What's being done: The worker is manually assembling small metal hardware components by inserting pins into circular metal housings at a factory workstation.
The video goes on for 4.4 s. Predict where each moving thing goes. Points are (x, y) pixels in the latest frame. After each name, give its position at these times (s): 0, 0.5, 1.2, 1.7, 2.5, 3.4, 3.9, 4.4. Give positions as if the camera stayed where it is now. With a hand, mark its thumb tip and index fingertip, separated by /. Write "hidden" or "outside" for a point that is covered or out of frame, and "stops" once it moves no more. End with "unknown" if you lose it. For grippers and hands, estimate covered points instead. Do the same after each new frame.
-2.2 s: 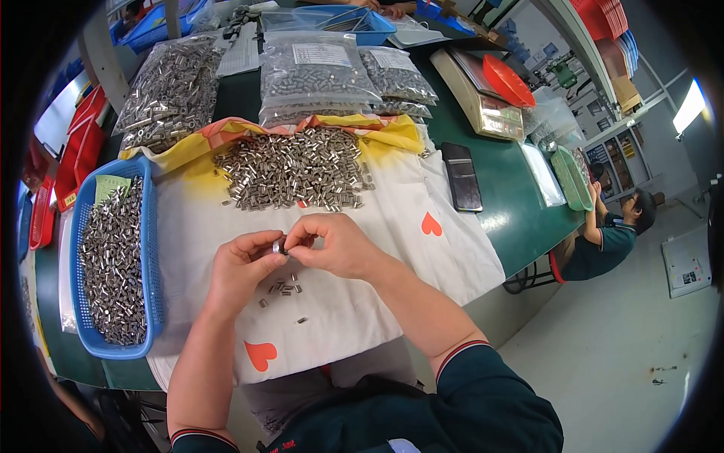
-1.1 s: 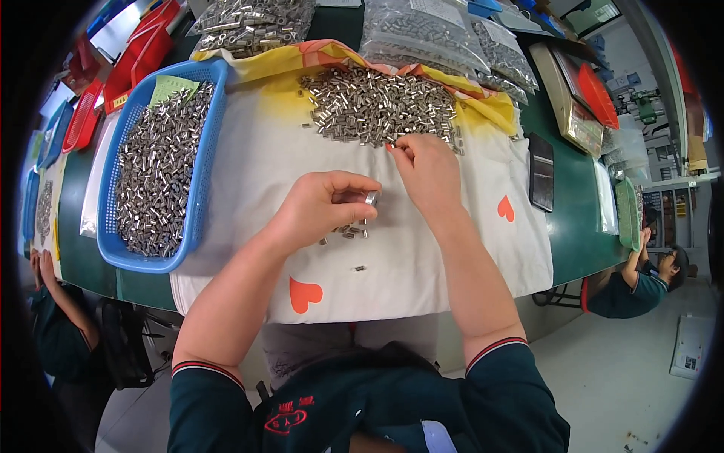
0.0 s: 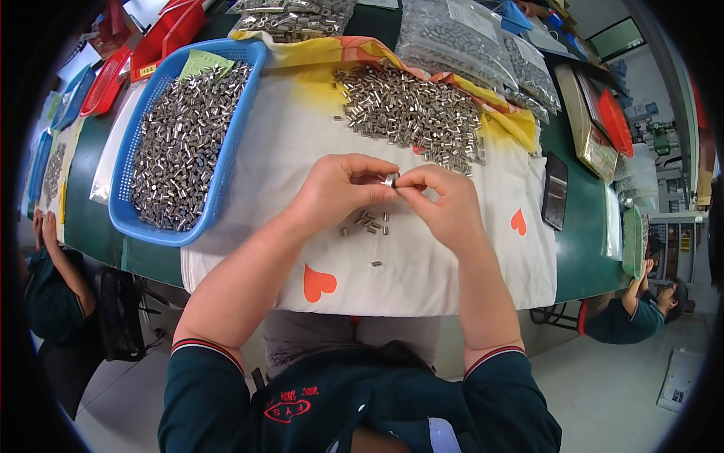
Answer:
round metal ring housing: (391, 180) (396, 196) (393, 181) (391, 188) (391, 176) (385, 195) (390, 182) (391, 178)
left hand: (390, 193)/(392, 172) (391, 210)/(397, 188) (390, 193)/(395, 172) (390, 200)/(394, 180) (389, 186)/(392, 167) (384, 207)/(389, 188) (389, 192)/(391, 171) (390, 192)/(393, 171)
right hand: (406, 192)/(409, 183) (423, 156)/(423, 151) (409, 191)/(409, 185) (410, 187)/(410, 179) (404, 188)/(402, 179) (420, 157)/(423, 156) (425, 173)/(421, 166) (402, 188)/(403, 181)

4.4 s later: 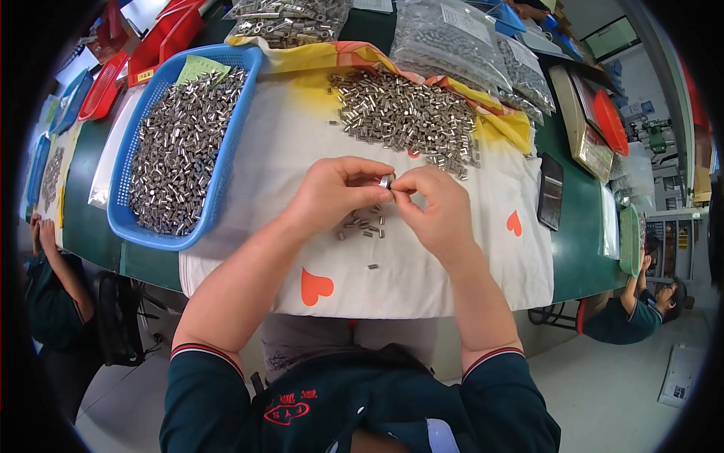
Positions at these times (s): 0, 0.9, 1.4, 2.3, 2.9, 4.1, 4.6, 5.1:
round metal ring housing: (387, 181) (391, 197) (389, 183) (385, 184) (388, 187) (386, 185) (387, 180) (388, 188)
small metal pin: hidden hidden (414, 162) (391, 185) hidden hidden hidden hidden
small metal pin: hidden hidden hidden hidden hidden (426, 157) (393, 184) (394, 190)
left hand: (386, 195)/(389, 173) (389, 211)/(394, 189) (388, 195)/(391, 176) (387, 195)/(387, 176) (387, 199)/(392, 179) (385, 195)/(391, 178) (384, 193)/(387, 169) (388, 199)/(390, 178)
right hand: (398, 191)/(399, 184) (421, 162)/(421, 155) (419, 169)/(416, 162) (408, 190)/(405, 181) (413, 178)/(413, 172) (436, 171)/(438, 168) (402, 193)/(401, 187) (403, 196)/(404, 188)

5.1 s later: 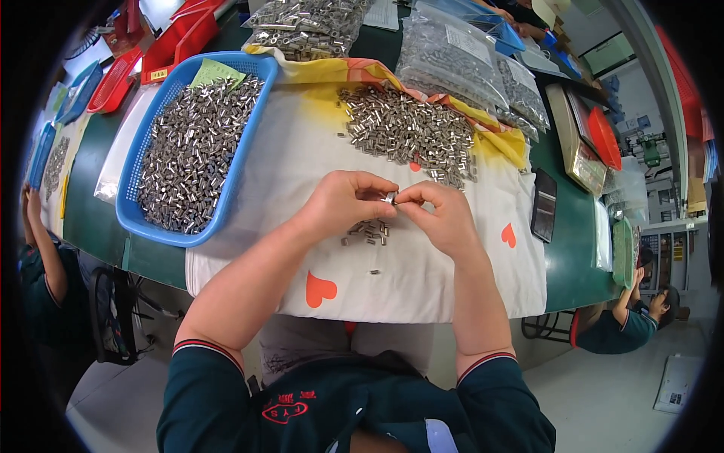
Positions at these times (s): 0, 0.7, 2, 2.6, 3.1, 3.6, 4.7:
round metal ring housing: (390, 198) (390, 196) (392, 206) (390, 193) (387, 191) (389, 203) (398, 244)
left hand: (390, 208)/(392, 190) (390, 208)/(395, 189) (391, 217)/(394, 199) (389, 205)/(394, 183) (388, 202)/(389, 185) (390, 214)/(393, 198) (393, 262)/(400, 239)
right hand: (404, 206)/(405, 198) (433, 182)/(430, 175) (436, 170)/(437, 163) (418, 179)/(418, 178) (399, 201)/(401, 194) (405, 212)/(407, 195) (371, 150)/(361, 135)

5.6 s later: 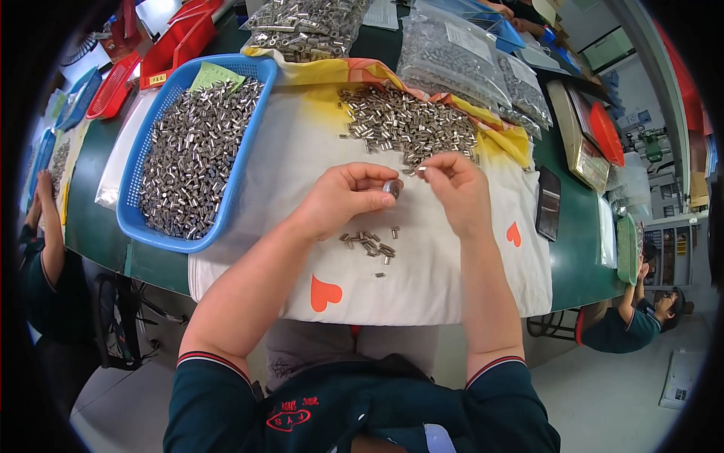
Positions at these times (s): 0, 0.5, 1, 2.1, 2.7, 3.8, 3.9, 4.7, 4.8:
small metal pin: (421, 169) (397, 190) (396, 198) hidden hidden hidden hidden hidden hidden
small metal pin: hidden hidden hidden (422, 237) hidden (399, 191) (398, 191) hidden hidden
right hand: (429, 168)/(427, 164) (406, 196)/(408, 191) (405, 206)/(406, 198) (409, 192)/(408, 187) (435, 244)/(432, 237) (405, 198)/(406, 191) (408, 197)/(406, 190) (419, 183)/(422, 177) (416, 186)/(419, 181)

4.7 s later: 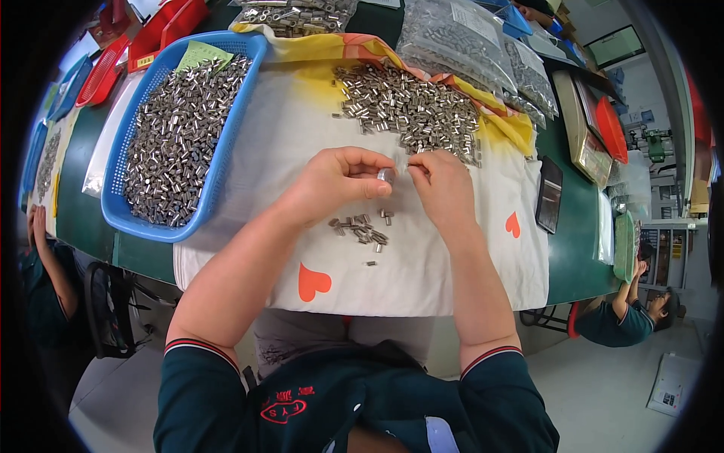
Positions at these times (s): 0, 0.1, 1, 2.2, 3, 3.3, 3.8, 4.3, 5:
round metal ring housing: (386, 176) (381, 172) (386, 182) (385, 173) (390, 192) (387, 185) (383, 174) (382, 187) (385, 177)
left hand: (387, 192)/(391, 169) (384, 187)/(388, 165) (384, 196)/(387, 173) (383, 186)/(386, 166) (388, 208)/(395, 185) (385, 200)/(390, 179) (380, 189)/(386, 165) (382, 198)/(388, 179) (383, 192)/(388, 172)
right hand: (413, 169)/(417, 162) (410, 171)/(414, 166) (399, 194)/(402, 187) (400, 182)/(396, 175) (413, 153)/(415, 149) (411, 150)/(412, 146) (394, 184)/(394, 176) (423, 168)/(423, 162) (411, 171)/(411, 166)

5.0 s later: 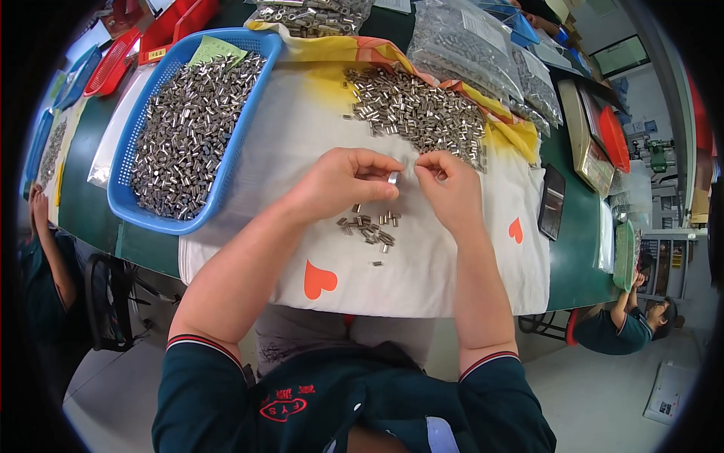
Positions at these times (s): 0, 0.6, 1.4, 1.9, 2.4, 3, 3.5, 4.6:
small metal pin: hidden hidden hidden hidden hidden hidden (414, 157) (397, 179)
right hand: (419, 173)/(419, 168) (405, 188)/(409, 184) (421, 151)/(422, 149) (416, 156)/(417, 150) (405, 184)/(405, 178) (448, 157)/(448, 151) (420, 161)/(417, 154) (402, 185)/(402, 179)

